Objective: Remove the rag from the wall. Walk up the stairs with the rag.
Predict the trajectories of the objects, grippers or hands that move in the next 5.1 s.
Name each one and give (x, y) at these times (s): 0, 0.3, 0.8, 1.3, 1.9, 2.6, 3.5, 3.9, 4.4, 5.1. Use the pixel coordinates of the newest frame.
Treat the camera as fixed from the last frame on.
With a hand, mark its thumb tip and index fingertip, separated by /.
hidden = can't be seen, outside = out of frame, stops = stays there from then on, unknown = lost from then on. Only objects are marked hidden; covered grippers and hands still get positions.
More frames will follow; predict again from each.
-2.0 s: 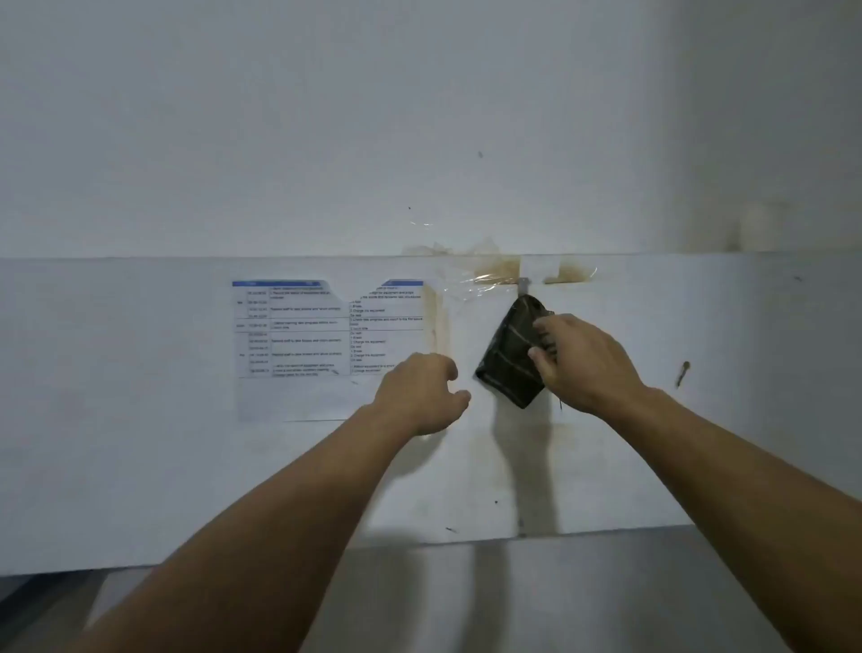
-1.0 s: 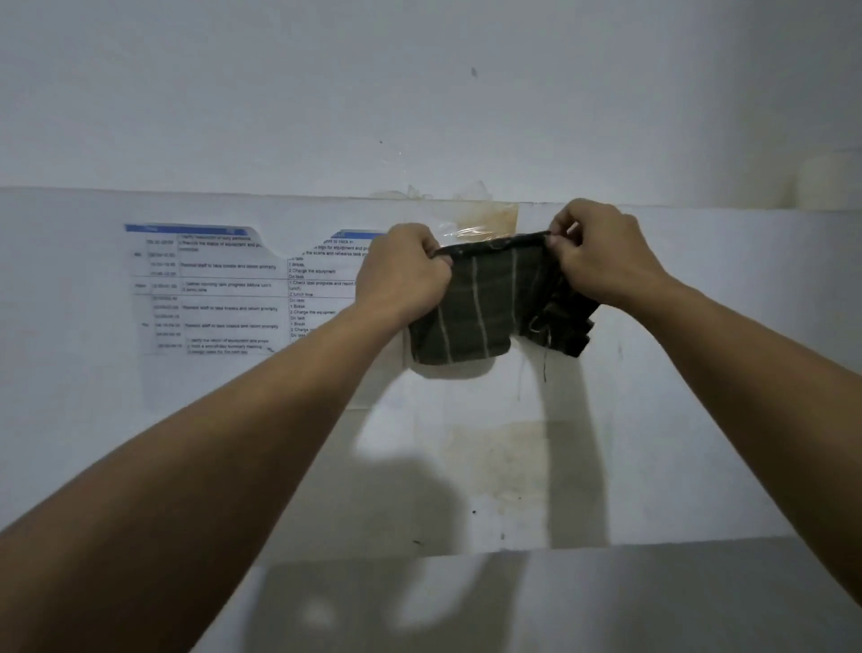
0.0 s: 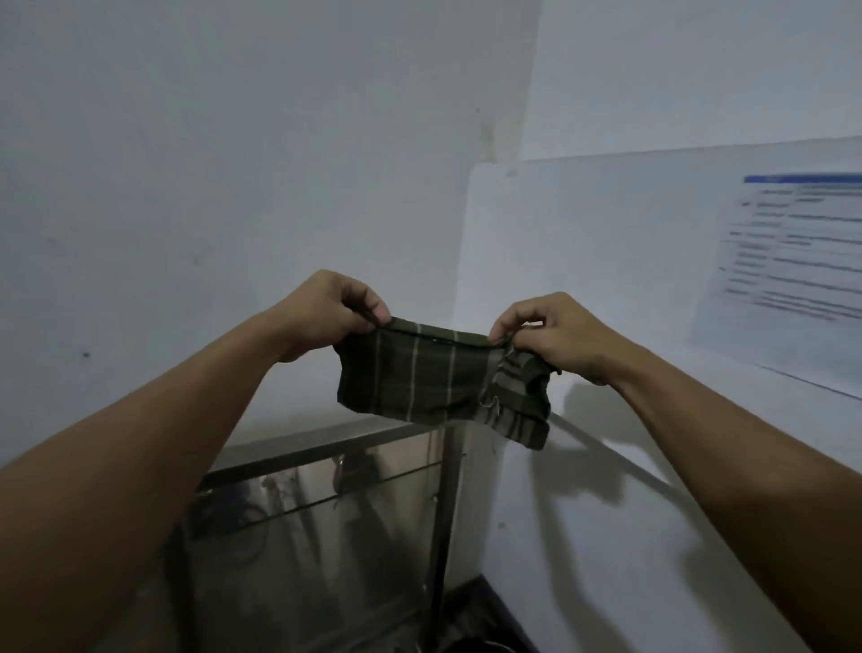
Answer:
dark green striped rag: (442, 380) (270, 351) outside outside hidden hidden hidden hidden hidden hidden
left hand: (367, 324)/(384, 325) (207, 310)/(214, 314) outside outside unknown
right hand: (520, 341)/(494, 346) (318, 321)/(316, 323) (64, 321)/(27, 330) outside unknown

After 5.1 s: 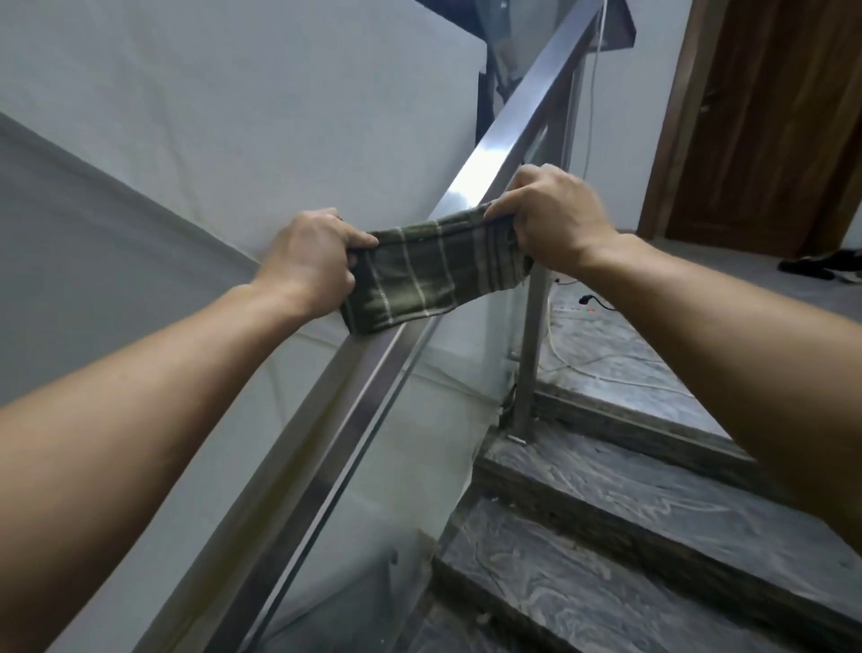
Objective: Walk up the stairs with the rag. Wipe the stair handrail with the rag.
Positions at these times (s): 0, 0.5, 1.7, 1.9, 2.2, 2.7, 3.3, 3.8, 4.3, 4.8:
dark green striped rag: (436, 269) (434, 243) (430, 259) (429, 265) (417, 282) (372, 352) (283, 505) outside outside outside
left hand: (341, 258)/(371, 236) (389, 259)/(378, 266) (431, 274)/(380, 250) (431, 290)/(384, 260) (422, 312)/(372, 281) (379, 387)/(321, 353) (273, 568)/(219, 507) outside outside outside
right hand: (499, 210)/(481, 216) (469, 202)/(459, 201) (443, 233)/(418, 206) (450, 243)/(416, 218) (442, 264)/(405, 231) (409, 339)/(359, 301) (328, 477)/(267, 454) (224, 641)/(160, 600) outside outside

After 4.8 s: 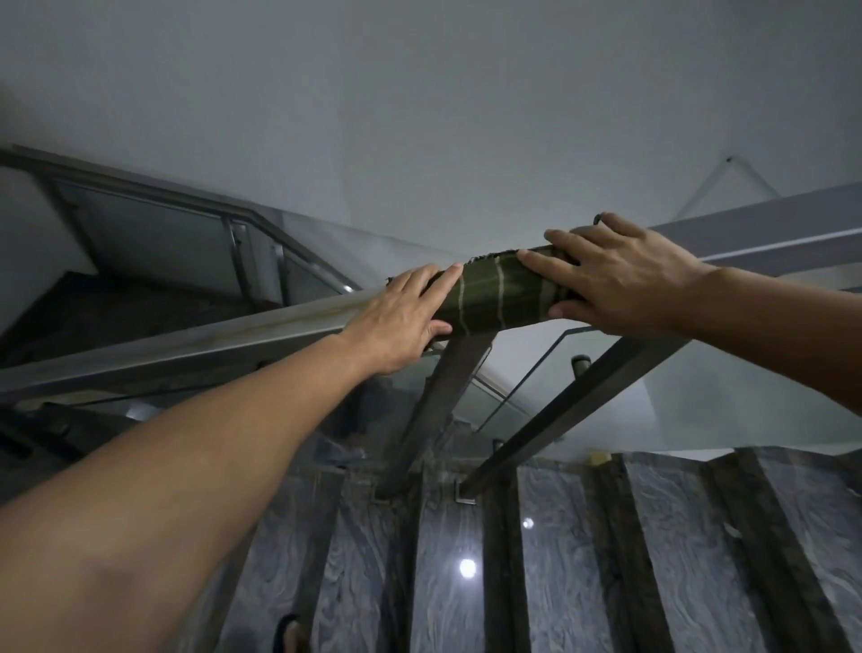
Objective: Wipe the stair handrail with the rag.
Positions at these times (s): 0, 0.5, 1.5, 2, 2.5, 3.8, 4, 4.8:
dark green striped rag: (492, 294) (367, 317) (206, 349) (136, 362) (82, 372) outside outside outside
left hand: (450, 322)/(454, 259) (340, 342)/(343, 284) (196, 370)/(197, 321) (128, 381)/(128, 336) (75, 390)/(76, 348) outside outside outside
right hand: (544, 305)/(532, 250) (400, 334)/(382, 280) (216, 370)/(203, 320) (152, 377)/(128, 333) (89, 385)/(72, 344) outside outside outside

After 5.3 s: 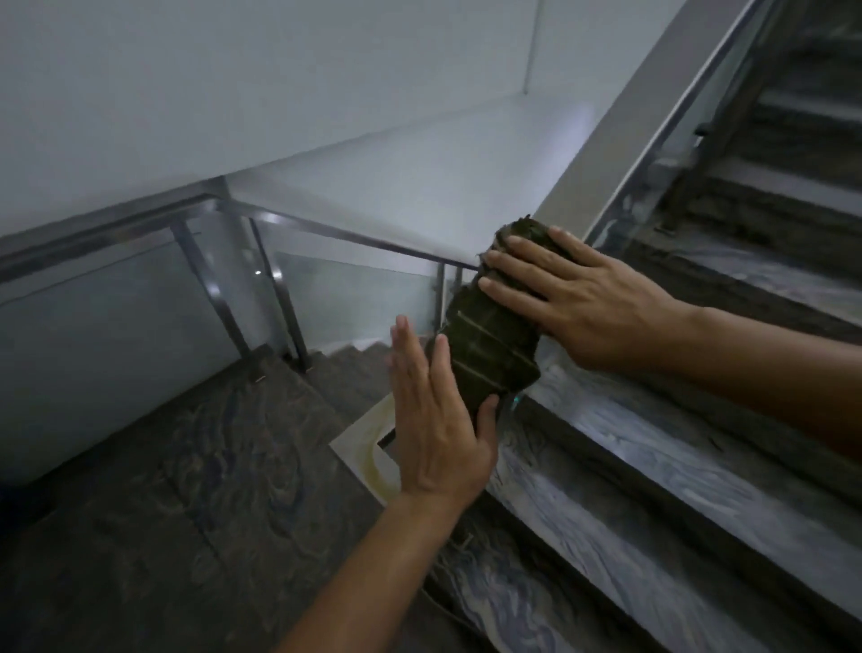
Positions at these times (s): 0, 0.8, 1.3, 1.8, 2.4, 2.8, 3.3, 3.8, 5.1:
dark green striped rag: (493, 330) (487, 337) (467, 373) (439, 424) (400, 474) (393, 488) (375, 468) (366, 447) (384, 409)
left hand: (494, 387)/(439, 334) (462, 407)/(464, 338) (456, 423)/(430, 346) (399, 450)/(415, 414) (347, 459)/(389, 459) (347, 484)/(384, 471) (335, 495)/(371, 454) (344, 450)/(376, 426) (401, 398)/(427, 388)
right hand: (548, 324)/(487, 276) (506, 352)/(497, 279) (509, 398)/(486, 322) (428, 469)/(451, 419) (394, 526)/(427, 475) (393, 538)/(424, 494) (361, 533)/(411, 483) (338, 520)/(380, 461) (310, 424)/(362, 409)

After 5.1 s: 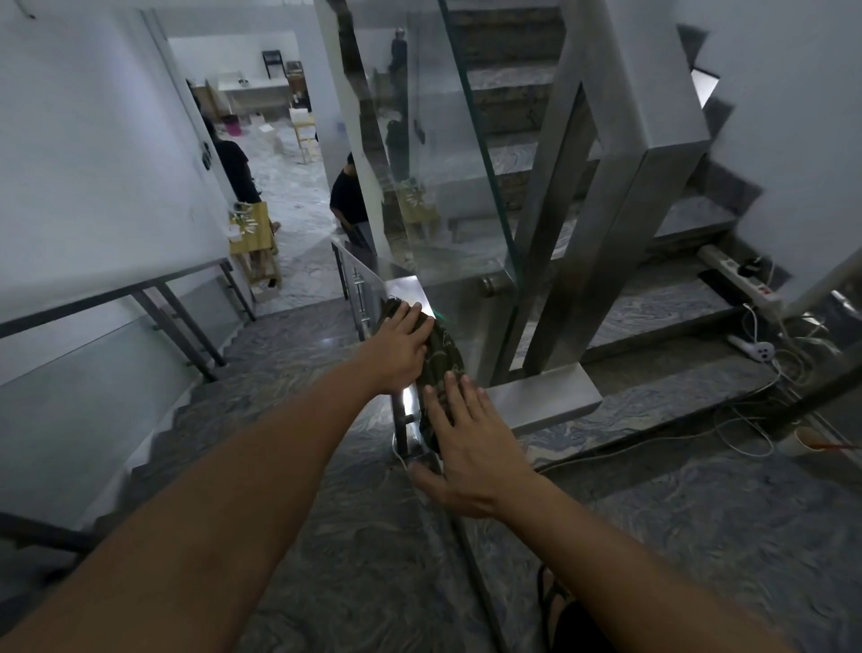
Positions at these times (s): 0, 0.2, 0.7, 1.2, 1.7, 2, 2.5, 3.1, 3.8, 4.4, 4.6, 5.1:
dark green striped rag: (436, 359) (435, 352) (430, 320) (421, 310) (420, 322) (423, 351) (447, 403) (482, 528) (475, 412) (562, 395) (585, 398) (689, 506)
left hand: (422, 343)/(428, 311) (421, 334)/(429, 303) (420, 304)/(428, 280) (413, 289)/(424, 273) (401, 304)/(405, 284) (407, 334)/(407, 310) (427, 393)/(427, 361) (467, 521)/(459, 485) (453, 452)/(441, 424) (523, 456)/(517, 437) (562, 423)/(552, 399) (653, 500)/(650, 476)
right hand: (405, 458)/(429, 377) (402, 443)/(429, 367) (396, 398)/(424, 333) (385, 384)/(414, 318) (391, 401)/(414, 332) (415, 417)/(420, 367) (481, 482)/(458, 449) (532, 582)/(503, 571) (489, 434)/(493, 417) (589, 416)/(589, 410) (613, 414)/(612, 408) (730, 514)/(724, 515)

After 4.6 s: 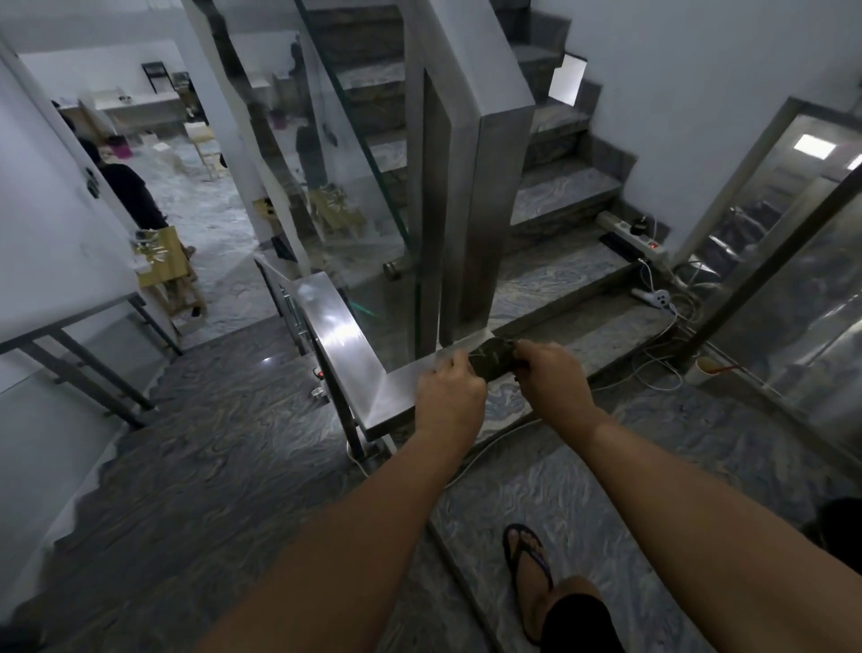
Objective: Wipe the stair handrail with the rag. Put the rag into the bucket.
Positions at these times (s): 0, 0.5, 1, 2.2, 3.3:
dark green striped rag: (493, 358) (591, 434) (725, 418) outside outside
left hand: (473, 384)/(464, 364) (561, 436)/(558, 415) (677, 405)/(674, 401) outside outside
right hand: (522, 368)/(519, 364) (624, 434)/(620, 435) (776, 401)/(757, 391) outside outside

